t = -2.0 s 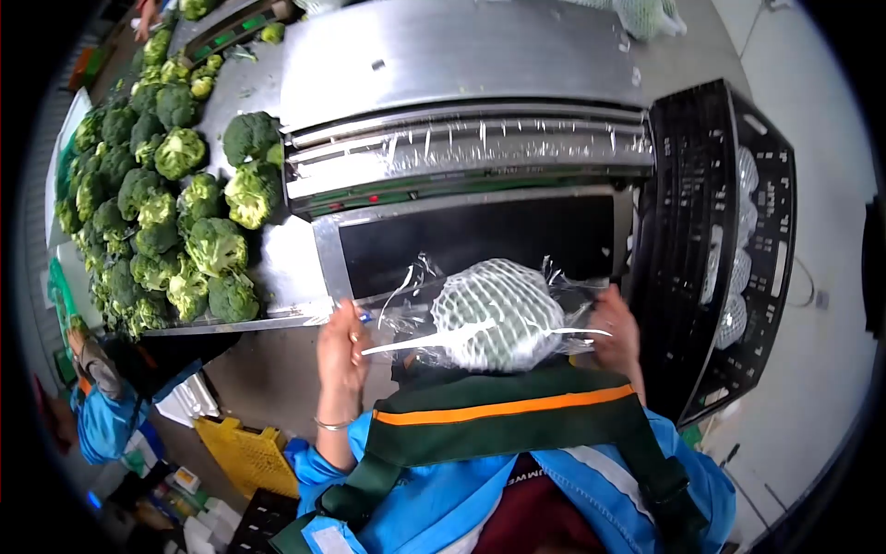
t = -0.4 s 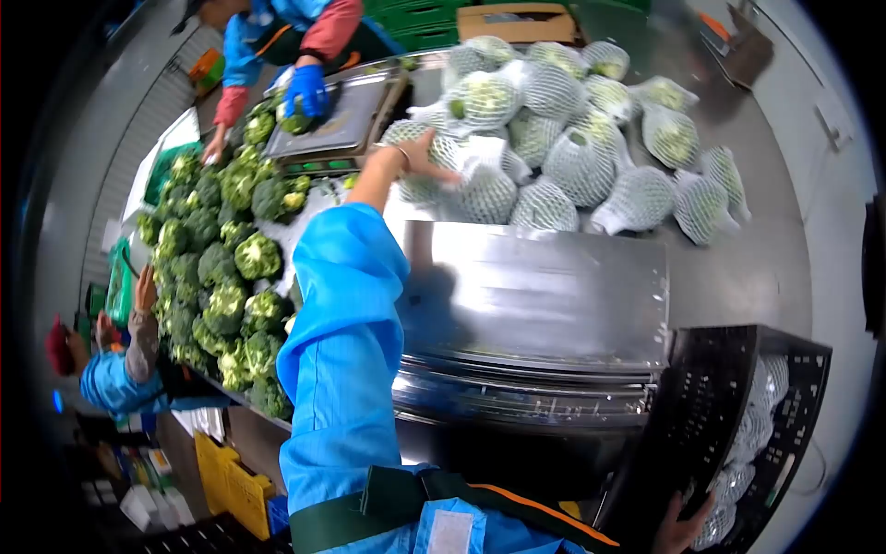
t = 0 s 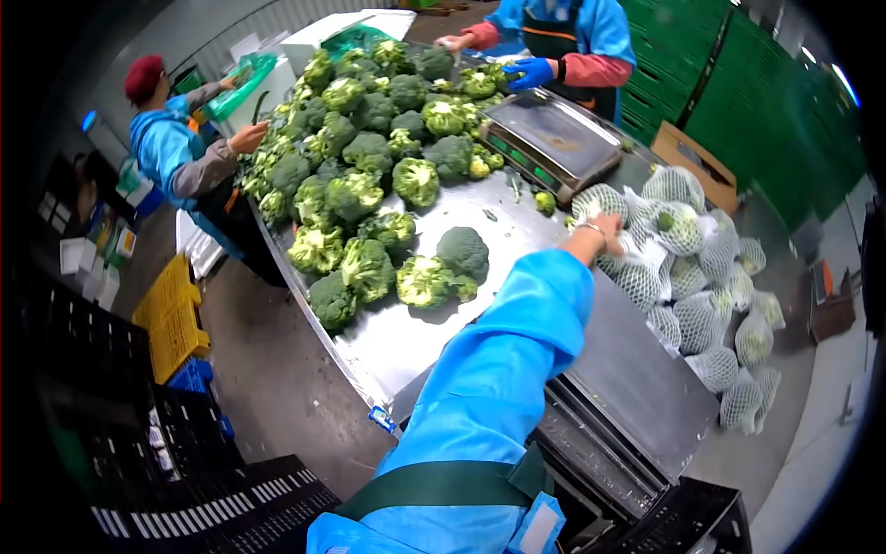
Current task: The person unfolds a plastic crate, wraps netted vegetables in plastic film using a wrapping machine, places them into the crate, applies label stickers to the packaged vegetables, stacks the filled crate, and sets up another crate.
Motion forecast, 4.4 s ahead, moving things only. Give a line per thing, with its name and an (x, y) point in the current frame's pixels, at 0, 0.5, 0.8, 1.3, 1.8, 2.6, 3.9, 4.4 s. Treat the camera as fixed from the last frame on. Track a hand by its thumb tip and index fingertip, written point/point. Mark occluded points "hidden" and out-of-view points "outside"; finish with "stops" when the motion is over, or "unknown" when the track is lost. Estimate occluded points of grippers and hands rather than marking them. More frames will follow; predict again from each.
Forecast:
netted broccoli: (637, 284) (637, 284) (649, 290) (689, 311) (660, 380) (642, 382) (519, 488) (421, 510)

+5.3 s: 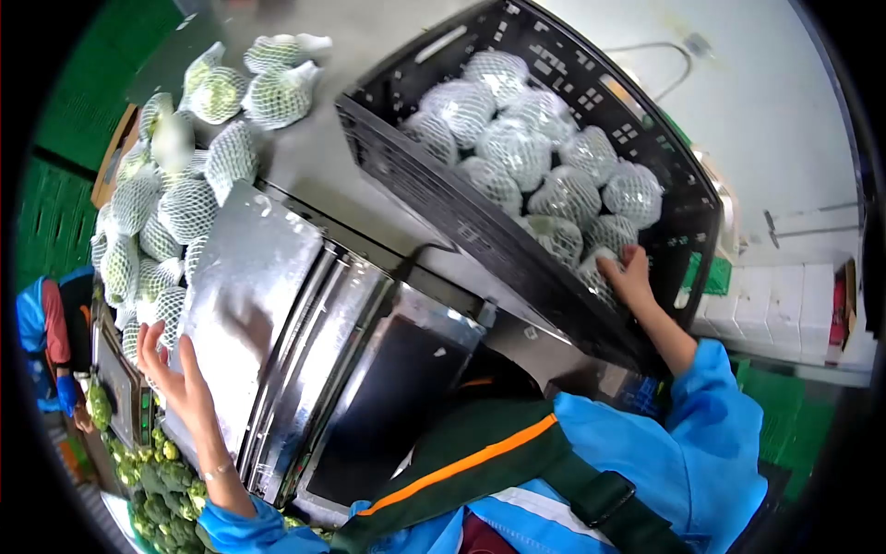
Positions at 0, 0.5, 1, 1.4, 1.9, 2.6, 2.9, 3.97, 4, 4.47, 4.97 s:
netted broccoli: (187, 211) (187, 211) (187, 211) (193, 206) (188, 413) (183, 523) (201, 420) (388, 495) (401, 497) (432, 501) (680, 266)
left hand: (178, 341)/(157, 325) (152, 253)/(131, 238) (193, 205)/(163, 183) (199, 220)/(174, 193) (236, 424)/(190, 419) outside (217, 441)/(174, 430) (325, 512)/(337, 511) (333, 517)/(346, 518) (398, 486)/(398, 465) outside
right hand: (597, 268)/(626, 248) (603, 255)/(621, 209) (507, 245)/(516, 224) (509, 249)/(520, 229) (264, 403)/(243, 396) (239, 437)/(255, 429) (208, 380)/(166, 338) (449, 384)/(450, 407) (464, 380)/(464, 403) (459, 461)/(430, 463) (709, 273)/(689, 249)

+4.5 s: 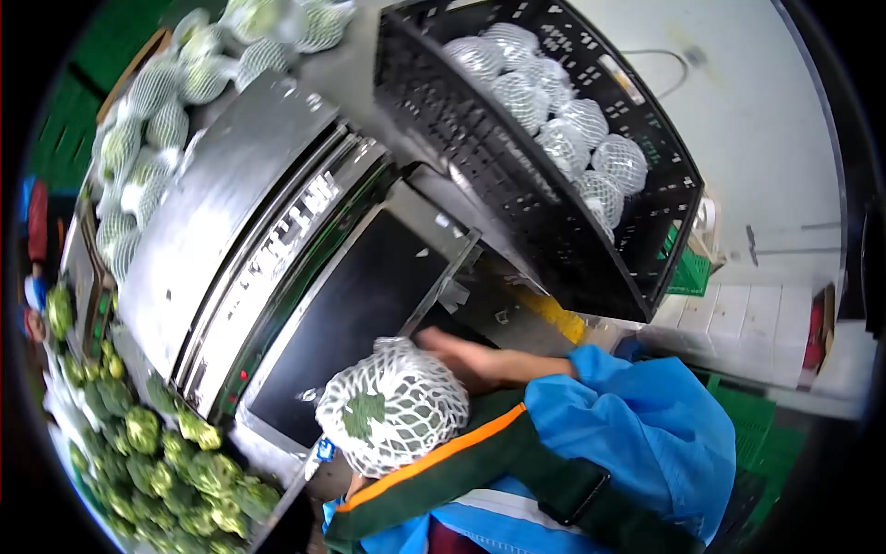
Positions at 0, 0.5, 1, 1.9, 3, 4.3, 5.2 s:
netted broccoli: (393, 411) (663, 192) (649, 196) hidden hidden hidden hidden
netted broccoli: hidden hidden hidden (94, 144) (94, 288) (352, 353) (256, 399)
left hand: (356, 382)/(360, 359) (339, 521)/(340, 483) (179, 199)/(188, 175) (108, 160)/(80, 153) (98, 422)/(113, 429) (259, 402)/(271, 405) (235, 475)/(185, 428)
right hand: (433, 353)/(396, 365) (690, 211)/(671, 191) (662, 208)/(646, 214) (512, 90)/(510, 91) (275, 66)/(284, 79) (426, 262)/(424, 291) (253, 400)/(228, 380)

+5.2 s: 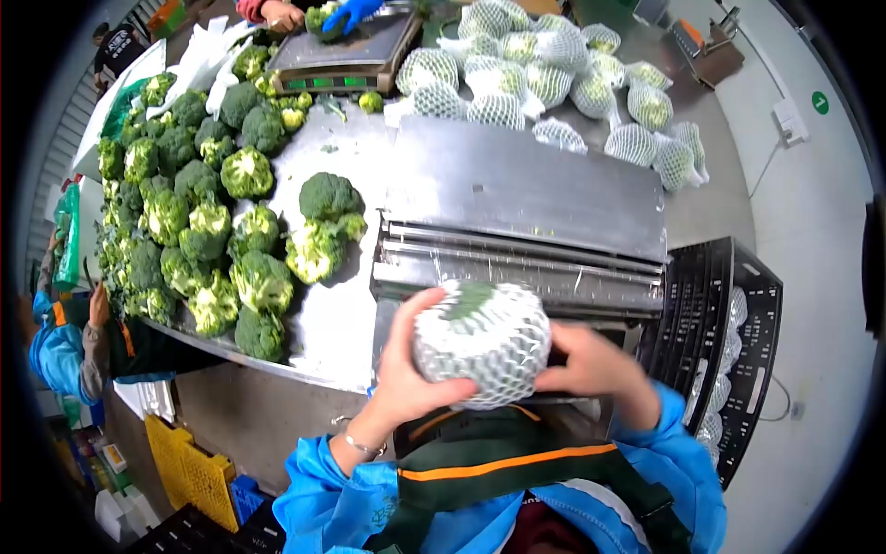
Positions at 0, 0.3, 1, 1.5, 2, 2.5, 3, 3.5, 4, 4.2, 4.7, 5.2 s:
netted broccoli: (482, 342) (382, 252) (462, 154) (454, 137) stops
netted broccoli: (436, 104) (434, 104) (588, 186) (588, 196) (588, 196) (609, 252) (551, 379) (522, 425) (560, 405) (625, 250) (613, 185) (613, 185)
stack of blue and white labels: (384, 393) (384, 393) (384, 393) (384, 393) (384, 393) (384, 393) (384, 393) (384, 393) (384, 393) (384, 393) (389, 413) (429, 403)
left hand: (472, 390)/(434, 295) (347, 275)/(316, 219) (468, 158)/(423, 114) (466, 271)/(440, 267) (562, 167)/(575, 164) (571, 267)/(587, 208) (484, 379)/(493, 386) (498, 415)/(501, 412) (546, 445)/(554, 389) (494, 427)/(481, 382) (376, 420)/(386, 421) (428, 435)/(422, 423)
right hand: (539, 361)/(525, 324) (417, 96)/(442, 64) (616, 166)/(607, 146) (634, 286)/(645, 292) (712, 189)/(705, 187) (639, 289)/(628, 238) (612, 399)/(600, 400) (563, 414)/(553, 422) (607, 397)/(577, 376) (687, 262)/(666, 240) (661, 175)/(662, 166) (433, 290)/(431, 273)

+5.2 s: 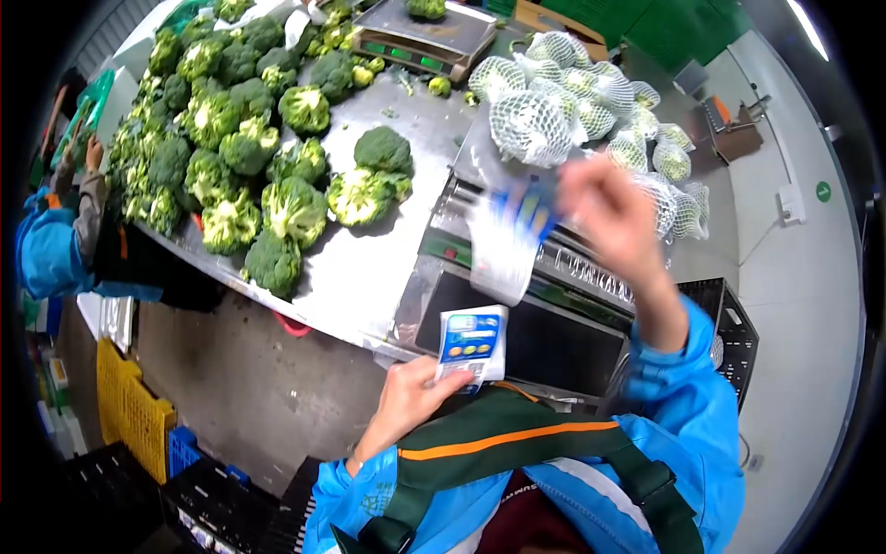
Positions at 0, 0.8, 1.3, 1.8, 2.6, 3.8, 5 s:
stack of blue and white labels: (472, 346) (500, 356) (530, 364) (658, 433) (732, 432) (689, 446) (727, 468)
blue and white label sticker: (509, 238) (544, 110) stops
left hand: (466, 378)/(460, 366) (498, 340)/(497, 326) (520, 402)/(484, 293) (651, 432)/(639, 428) (718, 433)/(724, 422) (678, 456)/(675, 443) (716, 462)/(718, 455)
right hand: (563, 201)/(564, 188) (537, 367)/(518, 328) (645, 201)/(665, 150) (699, 425)/(702, 417) (703, 350)/(720, 333) (739, 383)/(742, 372) (718, 476)/(724, 451)

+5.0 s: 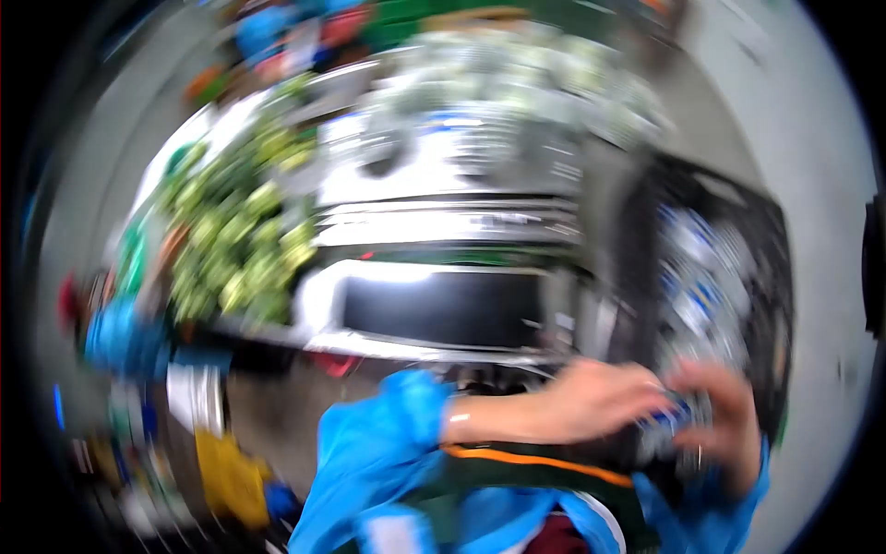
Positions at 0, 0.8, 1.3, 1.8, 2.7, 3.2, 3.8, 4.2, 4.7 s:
stack of blue and white labels: (671, 420) (589, 399) (621, 458) (633, 410) (651, 389) (662, 418) (641, 432) (656, 417) (600, 412)
blue and white label sticker: hidden (698, 370) (654, 361) stops
blue and white label sticker: hidden hidden hidden hidden hidden hidden (726, 389) (736, 363) (749, 383)
left hand: (651, 410)/(658, 395) (579, 397)/(586, 373) (631, 441)/(615, 440) (617, 421)/(630, 391) (636, 401)/(640, 369) (657, 433)/(659, 380) (628, 452)/(614, 448) (627, 439)/(645, 418) (594, 445)/(598, 396)
right hand: (676, 436)/(678, 385) (716, 360)/(718, 344) (661, 462)/(666, 435) (727, 352)/(764, 319) (751, 228)/(766, 210) (762, 300)/(767, 281) (772, 382)/(775, 370) (750, 353)/(784, 333) (692, 450)/(701, 428)

